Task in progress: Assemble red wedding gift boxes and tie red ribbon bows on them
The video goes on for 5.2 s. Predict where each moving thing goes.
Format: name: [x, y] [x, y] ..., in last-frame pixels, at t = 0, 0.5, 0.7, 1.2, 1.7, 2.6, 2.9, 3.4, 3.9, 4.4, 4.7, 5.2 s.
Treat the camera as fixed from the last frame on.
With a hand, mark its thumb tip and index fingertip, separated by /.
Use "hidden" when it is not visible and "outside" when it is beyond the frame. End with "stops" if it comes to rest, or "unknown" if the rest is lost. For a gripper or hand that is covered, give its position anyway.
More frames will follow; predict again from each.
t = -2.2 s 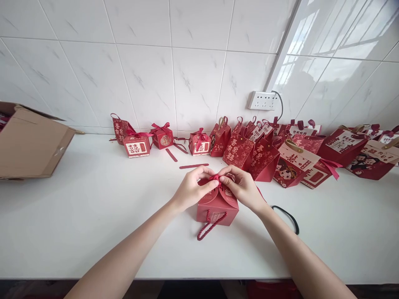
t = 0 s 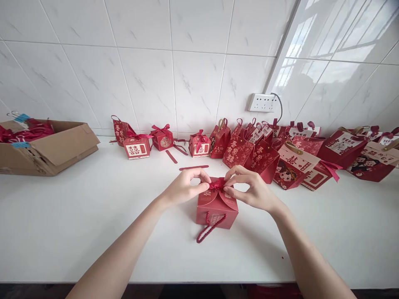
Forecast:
red satin ribbon: [218, 184] [218, 187] [218, 188] [215, 188] [215, 188] [218, 187] [218, 188] [219, 190] stops
left hand: [208, 185]/[209, 186] [205, 187]/[207, 184] [205, 187]/[209, 186] [213, 186]/[212, 184] [209, 186]/[210, 184] [212, 184]/[197, 194] [213, 189]/[195, 195] [211, 190]/[199, 197] [209, 192]/[196, 196] [209, 196]/[194, 196] [207, 198]/[191, 196] [209, 199]/[193, 200]
right hand: [225, 189]/[225, 192] [232, 190]/[233, 193] [232, 192]/[234, 193] [218, 190]/[217, 190] [221, 192]/[219, 188] [227, 192]/[238, 199] [230, 194]/[243, 197] [235, 195]/[246, 196] [237, 196]/[246, 196] [238, 196]/[247, 196] [240, 198]/[248, 196] [248, 184]/[245, 189]

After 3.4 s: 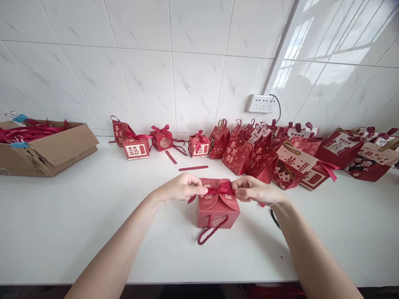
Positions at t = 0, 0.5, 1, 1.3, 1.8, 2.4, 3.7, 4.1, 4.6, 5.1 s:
red gift box with rope handles: [218, 207] [218, 207] [219, 207] [220, 207] [220, 207] [217, 207] [207, 202] stops
red satin ribbon: [219, 190] [220, 191] [220, 192] [220, 193] [221, 192] [217, 196] [208, 185] [208, 185] [208, 187] [210, 188]
left hand: [211, 190]/[199, 197] [209, 192]/[196, 196] [209, 197]/[194, 196] [207, 198]/[192, 196] [209, 199]/[193, 201] [194, 167]/[192, 166] [208, 190]/[208, 172] [210, 191]/[207, 170] [206, 196]/[206, 171] [214, 199]/[207, 166]
right hand: [235, 195]/[245, 196] [237, 196]/[246, 196] [237, 196]/[246, 196] [239, 198]/[248, 196] [247, 184]/[245, 189] [248, 196]/[249, 199] [225, 200]/[226, 202] [225, 201]/[220, 197] [228, 203]/[240, 207] [226, 216]/[241, 223]

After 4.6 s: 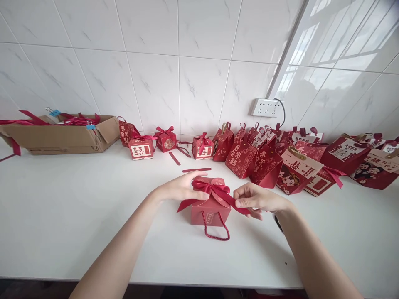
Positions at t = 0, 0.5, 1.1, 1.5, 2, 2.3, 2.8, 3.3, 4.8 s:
left hand: [211, 198]/[210, 173] [219, 201]/[212, 168] [222, 202]/[215, 191] [208, 191]/[209, 192] [204, 183]/[200, 176] [201, 188]/[182, 196] [210, 206]/[196, 210] [211, 212]/[198, 215] [196, 194]/[185, 198]
right hand: [232, 206]/[244, 210] [231, 218]/[246, 226] [241, 198]/[246, 216] [233, 208]/[248, 216] [246, 237]/[239, 241] [236, 181]/[235, 198] [222, 188]/[233, 198] stops

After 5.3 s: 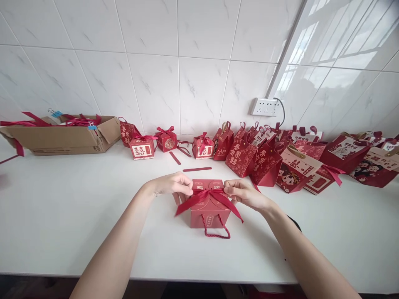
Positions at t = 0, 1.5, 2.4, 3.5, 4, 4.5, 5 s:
red gift box with rope handles: [209, 206] [219, 168] [217, 166] [215, 173] [211, 179] stops
red satin ribbon: [208, 193] [216, 174] [214, 179] [212, 175] stops
left hand: [194, 195]/[185, 196] [197, 164]/[198, 172] [199, 174]/[197, 172] [196, 171]/[201, 165] [200, 166]/[195, 173] [199, 168]/[198, 168] [199, 173]/[193, 179]
right hand: [223, 190]/[232, 197] [228, 185]/[233, 157] [227, 184]/[227, 165] [222, 191]/[228, 160] [220, 198]/[223, 162] stops

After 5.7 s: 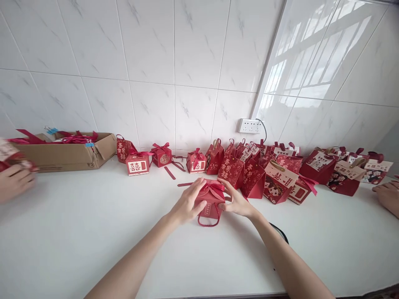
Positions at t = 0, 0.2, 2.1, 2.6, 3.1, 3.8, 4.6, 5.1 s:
gift box with cartoon couple print: [14, 159] [14, 159] [14, 159] [14, 159] [14, 159] [14, 159] [14, 159] [89, 162]
left hand: [205, 201]/[205, 180] [202, 200]/[195, 174] unknown

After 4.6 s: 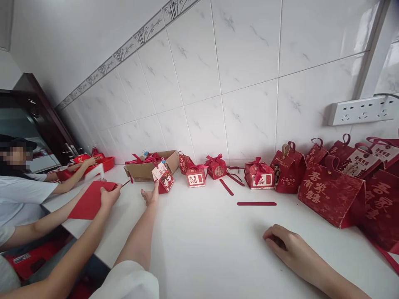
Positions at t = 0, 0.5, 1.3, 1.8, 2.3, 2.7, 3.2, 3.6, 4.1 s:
gift box with cartoon couple print: [163, 177] [162, 177] [267, 211] [287, 256] [286, 272] [271, 242] [264, 244] [281, 247] [291, 276]
right hand: [268, 237]/[266, 245] [268, 236]/[266, 245] [296, 211]/[287, 199] [287, 216]/[276, 222] [276, 244]/[281, 253] [289, 220]/[293, 224] [282, 231]/[292, 208] [293, 225]/[284, 225] [287, 226]/[291, 233]

